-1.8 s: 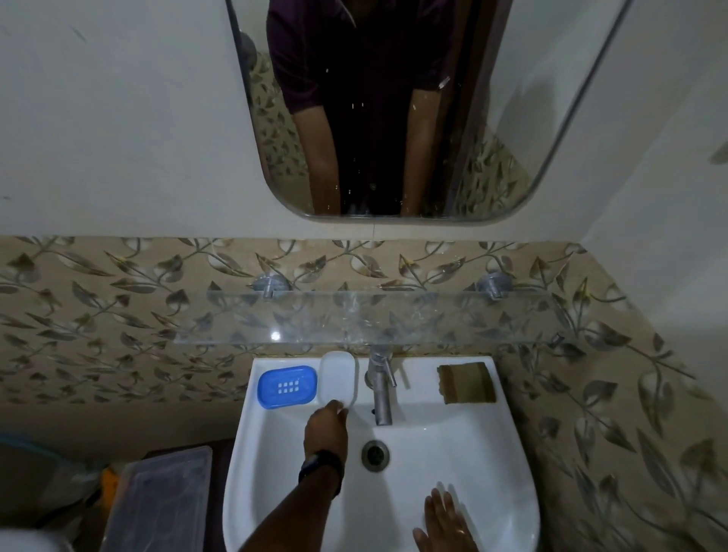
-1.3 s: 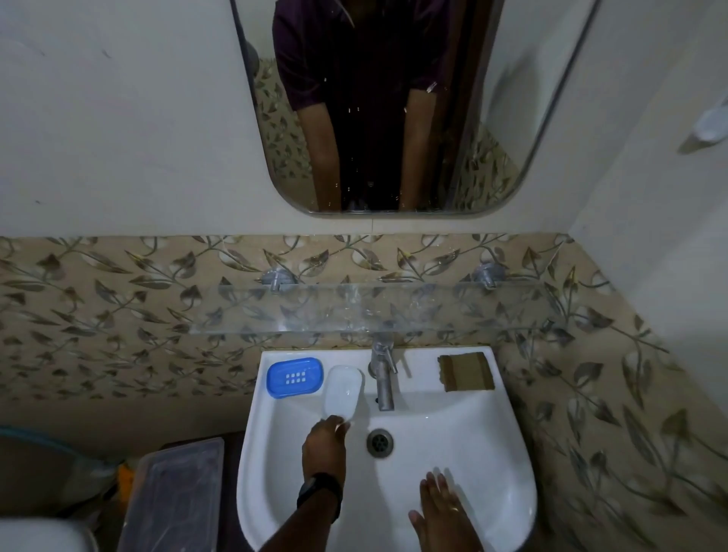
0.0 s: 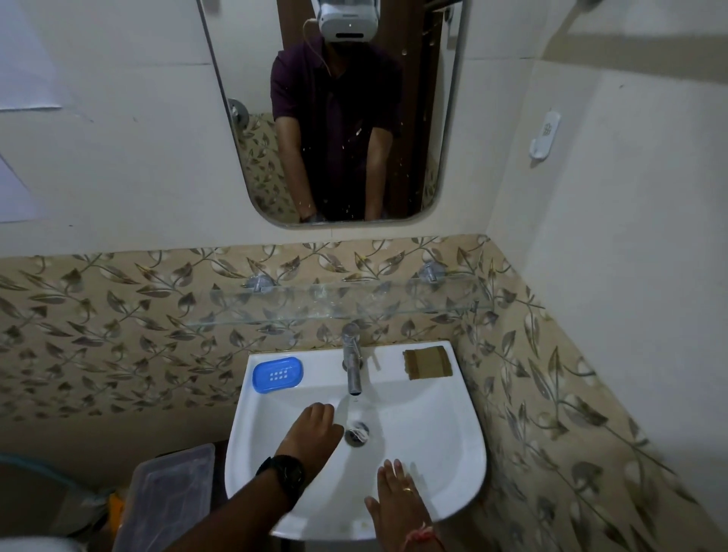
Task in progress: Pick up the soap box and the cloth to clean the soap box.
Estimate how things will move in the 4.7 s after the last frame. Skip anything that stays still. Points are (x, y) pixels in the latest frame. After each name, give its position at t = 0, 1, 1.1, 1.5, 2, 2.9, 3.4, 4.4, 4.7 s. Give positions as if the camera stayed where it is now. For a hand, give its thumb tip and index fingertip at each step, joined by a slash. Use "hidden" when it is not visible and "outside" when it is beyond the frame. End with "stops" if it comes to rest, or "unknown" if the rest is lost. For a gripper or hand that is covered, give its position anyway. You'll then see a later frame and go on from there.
white plastic soap box: hidden (301, 439) (302, 440) (312, 438) (330, 441) (334, 395) (327, 392) (316, 395) (307, 391)
olive-brown cloth: (428, 363) (428, 363) (426, 360) (427, 372) (397, 433) (346, 391) (337, 393) (334, 414) (318, 399)
left hand: (316, 460)/(321, 444) (324, 448)/(307, 448) (323, 452)/(306, 450) (333, 458)/(311, 432) (336, 425)/(326, 395) (320, 359)/(342, 351) (311, 358)/(341, 358) (297, 359)/(340, 367) (293, 359)/(333, 364)

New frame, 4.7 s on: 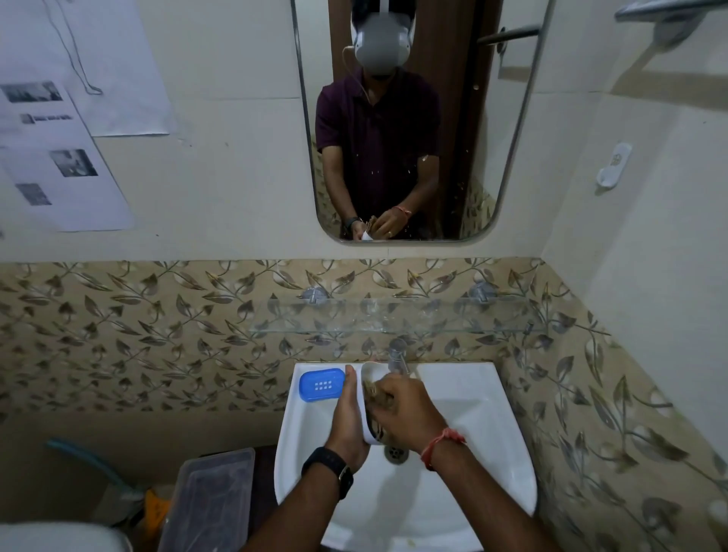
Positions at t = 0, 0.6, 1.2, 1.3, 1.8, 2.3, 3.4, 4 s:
white plastic soap box: (371, 402) (374, 393) (367, 393) (368, 395) (356, 394) (367, 393) (369, 397) (381, 403)
olive-brown cloth: (379, 410) (393, 405) (427, 396) (424, 370) (376, 413) (388, 408) (396, 420) (404, 393)
left hand: (355, 369)/(392, 377) (355, 356)/(386, 369) (353, 358)/(377, 365) (360, 360)/(372, 361) (340, 357)/(365, 372) (352, 354)/(373, 369) (353, 352)/(373, 374) (370, 355)/(383, 373)
right hand: (376, 399)/(375, 416) (396, 392)/(395, 399) (412, 385)/(410, 379) (419, 360)/(414, 355) (399, 430)/(374, 393) (405, 424)/(383, 385) (404, 422)/(384, 387) (412, 402)/(393, 369)

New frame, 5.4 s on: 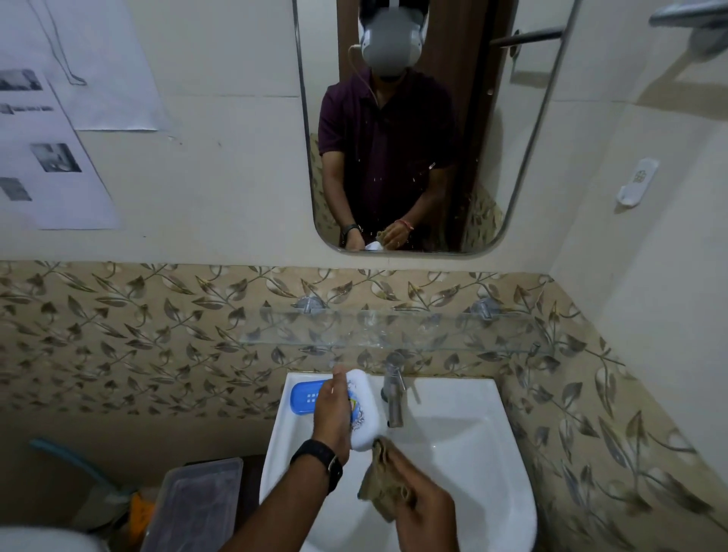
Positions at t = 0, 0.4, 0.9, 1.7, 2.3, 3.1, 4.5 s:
white plastic soap box: (362, 409) (397, 386) (401, 403) (408, 413) (403, 405) (395, 420) (386, 413)
olive-brown cloth: (383, 481) (433, 418) (442, 416) (449, 416) (442, 416) (428, 431) (422, 426)
left hand: (341, 366)/(358, 384) (369, 383)/(385, 383) (370, 388)/(378, 389) (376, 395)/(395, 397) (371, 392)/(387, 390) (373, 401)/(399, 402) (362, 399)/(385, 398)
right hand: (383, 472)/(377, 439) (437, 422)/(439, 393) (438, 420)/(433, 388) (444, 421)/(441, 389) (438, 423)/(433, 390) (418, 434)/(418, 402) (415, 427)/(413, 397)

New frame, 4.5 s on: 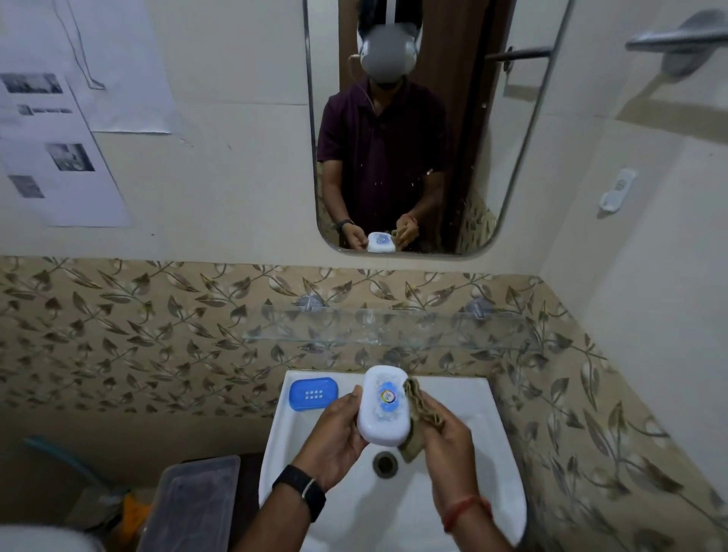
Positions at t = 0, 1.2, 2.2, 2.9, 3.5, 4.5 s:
white plastic soap box: (384, 404) (389, 395) (396, 406) (402, 393) (399, 390) (388, 389)
olive-brown cloth: (419, 417) (421, 417) (421, 404) (422, 409) (417, 418) (407, 388)
left hand: (362, 390)/(384, 390) (365, 388)/(379, 383) (402, 407)/(402, 404) (405, 405)/(402, 412) (403, 405)/(403, 411) (394, 409)/(394, 415)
right hand: (412, 418)/(410, 389) (414, 423)/(414, 390) (415, 420)/(414, 385) (412, 424)/(420, 392) (407, 419)/(416, 387) (397, 411)/(405, 369)

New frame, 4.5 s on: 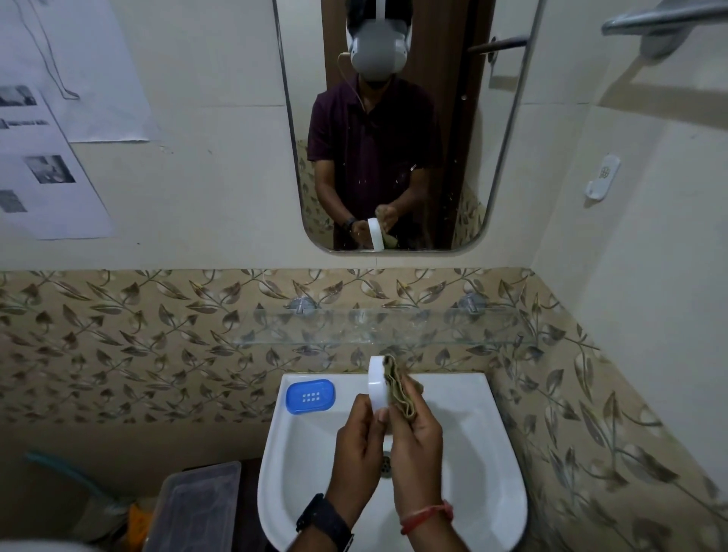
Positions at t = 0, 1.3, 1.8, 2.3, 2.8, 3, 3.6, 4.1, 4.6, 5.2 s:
white plastic soap box: (379, 389) (385, 401) (377, 399) (380, 410) (372, 404) (371, 405) (365, 392) (364, 402) (362, 395) (363, 405)
olive-brown cloth: (398, 387) (389, 370) (406, 402) (411, 389) (409, 407) (392, 452) (397, 434) (407, 411) (395, 410) (399, 387)
left hand: (385, 409)/(385, 415) (388, 419)/(388, 427) (373, 408)/(374, 411) (367, 410)/(377, 400) (359, 405)/(367, 389) (356, 407)/(366, 390) (371, 418)/(364, 393) (350, 409)/(357, 388) (364, 411)/(361, 384) (372, 422)/(376, 394)
right hand: (389, 411)/(395, 368) (404, 382)/(383, 351) (402, 391)/(386, 378) (403, 382)/(391, 364) (403, 396)/(388, 382) (382, 424)/(374, 417) (396, 414)/(381, 396) (410, 399)/(397, 380) (394, 410)/(398, 379) (388, 398)/(380, 356)

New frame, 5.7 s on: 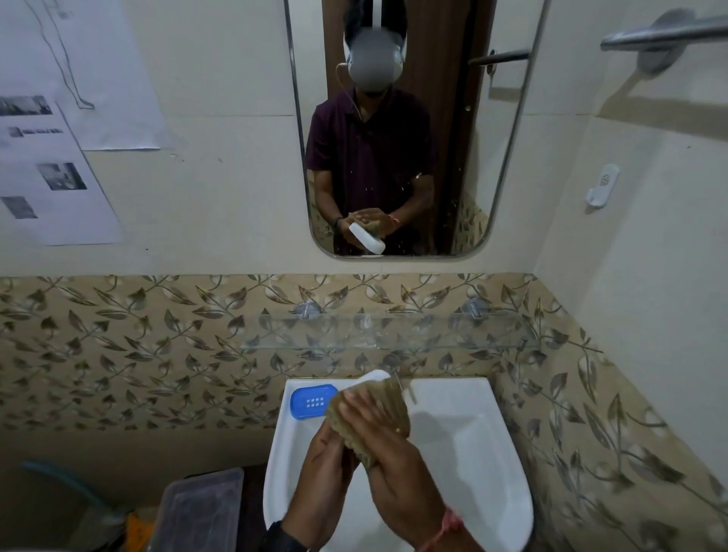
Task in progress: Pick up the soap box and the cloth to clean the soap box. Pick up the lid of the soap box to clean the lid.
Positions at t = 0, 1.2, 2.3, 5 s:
white plastic soap box: (367, 393) (362, 398) (370, 426) (362, 392)
olive-brown cloth: (371, 417) (376, 424) (379, 402) hidden
left hand: (351, 421)/(365, 405) (348, 418)/(364, 400) (371, 442)/(384, 436) unknown
right hand: (371, 438)/(344, 394) (368, 432)/(351, 408) (401, 412)/(361, 388) unknown

